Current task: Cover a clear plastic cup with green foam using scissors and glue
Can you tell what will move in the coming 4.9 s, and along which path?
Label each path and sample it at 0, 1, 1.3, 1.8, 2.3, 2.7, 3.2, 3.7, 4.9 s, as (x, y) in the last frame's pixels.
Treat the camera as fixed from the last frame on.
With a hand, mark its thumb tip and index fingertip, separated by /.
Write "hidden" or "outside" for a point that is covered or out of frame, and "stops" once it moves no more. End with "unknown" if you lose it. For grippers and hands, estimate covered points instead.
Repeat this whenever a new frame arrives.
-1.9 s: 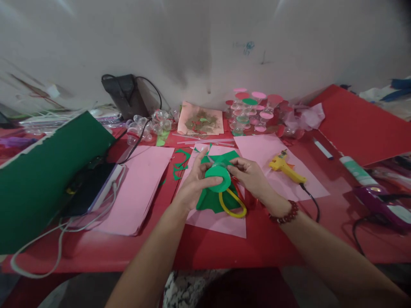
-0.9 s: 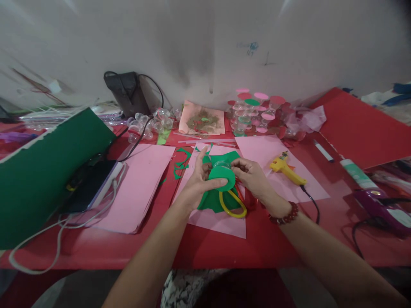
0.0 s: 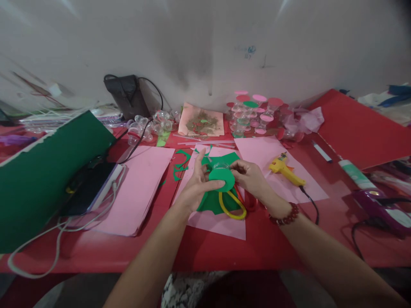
clear plastic cup with green foam discs: (221, 176) (218, 173) (225, 173) (224, 178) (223, 186) (209, 169) (215, 166) (217, 172) (217, 171)
left hand: (224, 182)/(203, 149) (221, 178)/(200, 149) (209, 163)/(205, 149) (218, 173)/(213, 162) (222, 182)/(220, 166) (208, 167)/(201, 158) (220, 175)/(211, 160) (221, 179)/(210, 161) (215, 172)/(207, 158)
right hand: (229, 173)/(230, 173) (229, 171)/(229, 171) (228, 172)/(230, 172) (228, 176)/(229, 177) (226, 179)/(225, 183) (223, 172)/(224, 176) (224, 170)/(226, 175) (219, 179)/(224, 179) (221, 176)/(228, 180)

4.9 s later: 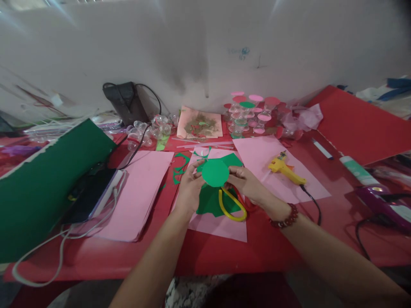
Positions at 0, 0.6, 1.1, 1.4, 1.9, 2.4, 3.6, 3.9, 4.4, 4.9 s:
clear plastic cup with green foam discs: (215, 173) (218, 177) (219, 177) (222, 175) (219, 177) (217, 181) (217, 188) stops
left hand: (213, 174)/(205, 160) (212, 176)/(205, 160) (216, 179)/(211, 163) (216, 175)/(211, 161) (213, 180)/(209, 165) (215, 179)/(211, 167) (212, 181)/(209, 165) (214, 181)/(210, 165) (212, 177)/(207, 164) (209, 174)/(205, 162)

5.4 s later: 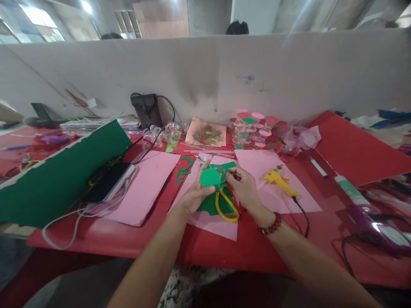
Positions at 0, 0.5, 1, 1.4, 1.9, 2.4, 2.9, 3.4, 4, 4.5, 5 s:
clear plastic cup with green foam discs: (215, 178) (211, 175) (211, 176) (212, 177) (212, 177) (210, 175) (210, 175) (209, 176) (193, 167) (189, 166) (193, 168)
scissors with yellow and red handles: (222, 191) (222, 191) (222, 191) (222, 191) (222, 191) (222, 191) (222, 191) (222, 191) (224, 187) (225, 180) (225, 171)
left hand: (215, 189)/(209, 160) (207, 179)/(206, 159) (205, 179)/(207, 160) (209, 181)/(209, 161) (210, 180)/(208, 161) (207, 177)/(204, 160) (207, 177)/(202, 158) (206, 177)/(201, 158) (188, 167)/(189, 169) (184, 166)/(185, 167) (187, 165)/(189, 160)
right hand: (225, 174)/(226, 176) (227, 168)/(226, 172) (228, 167)/(226, 174) (226, 169)/(226, 176) (227, 166)/(225, 174) (229, 167)/(226, 168) (220, 176)/(221, 178) (219, 179)/(222, 183) (226, 208)/(224, 196) (232, 195)/(230, 182) (219, 184)/(222, 171)

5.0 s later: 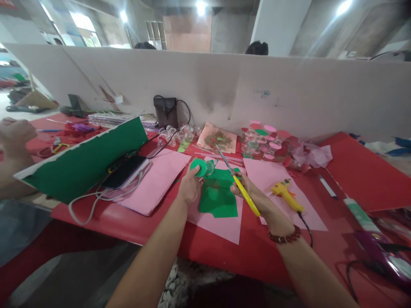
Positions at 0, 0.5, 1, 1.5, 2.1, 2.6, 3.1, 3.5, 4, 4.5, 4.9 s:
left hand: (199, 166)/(201, 161) (202, 170)/(201, 157) (203, 171)/(201, 157) (201, 170)/(202, 157) (201, 170)/(202, 158) (200, 170)/(199, 156) stops

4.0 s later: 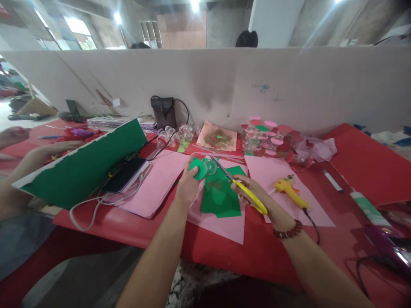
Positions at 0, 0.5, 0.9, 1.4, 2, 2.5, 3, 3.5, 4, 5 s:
clear plastic cup with green foam discs: (204, 168) (203, 167) (204, 168) (219, 181) (226, 186) (231, 175) (207, 165) (201, 165) (198, 163) (201, 166)
scissors with yellow and red handles: (234, 178) (236, 176) (235, 176) (248, 170) (246, 175) (260, 172) (247, 170) (234, 178) (243, 170) (232, 181)
left hand: (198, 167)/(195, 154) (197, 166)/(195, 154) (198, 167)/(196, 154) (214, 178)/(214, 160) (215, 179)/(221, 164) (223, 182)/(222, 166) (201, 168)/(201, 170) (195, 169)/(195, 170) (193, 169)/(194, 170) (196, 174)/(196, 171)

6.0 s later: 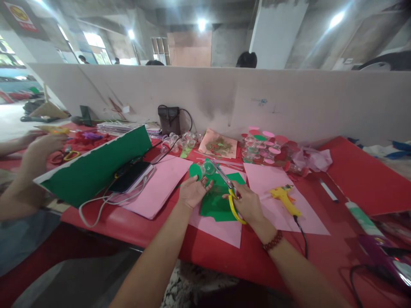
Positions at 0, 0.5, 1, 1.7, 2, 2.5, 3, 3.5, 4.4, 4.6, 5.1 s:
left hand: (197, 177)/(197, 177) (196, 174)/(197, 176) (200, 176)/(200, 170) (201, 178)/(200, 161) stops

